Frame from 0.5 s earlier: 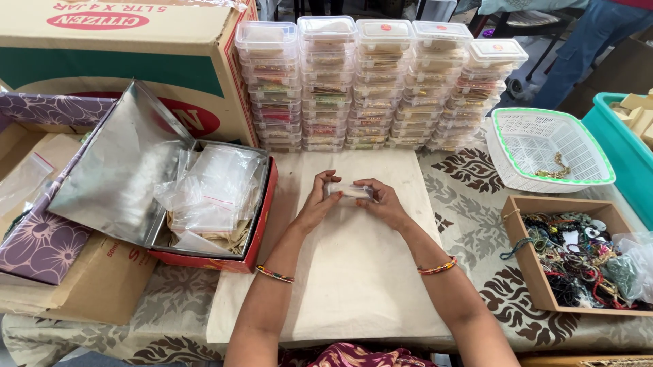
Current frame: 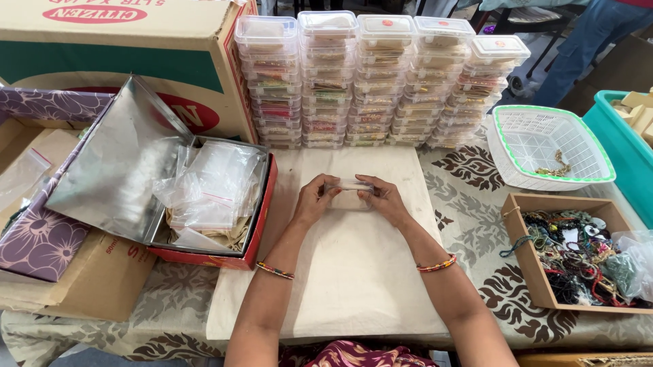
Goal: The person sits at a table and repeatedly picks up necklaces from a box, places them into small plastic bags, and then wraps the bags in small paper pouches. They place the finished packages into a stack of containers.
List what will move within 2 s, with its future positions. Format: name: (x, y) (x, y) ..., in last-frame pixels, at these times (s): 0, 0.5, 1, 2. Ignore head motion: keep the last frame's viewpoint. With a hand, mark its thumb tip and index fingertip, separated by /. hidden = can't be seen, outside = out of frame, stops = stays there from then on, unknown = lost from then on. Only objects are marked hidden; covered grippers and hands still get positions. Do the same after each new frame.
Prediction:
small clear plastic box with lid: (348, 190) (349, 184) (433, 160) (444, 154)
right hand: (358, 194)/(356, 176) (363, 189)/(360, 167) (424, 179)/(440, 153) (531, 243)/(539, 239)

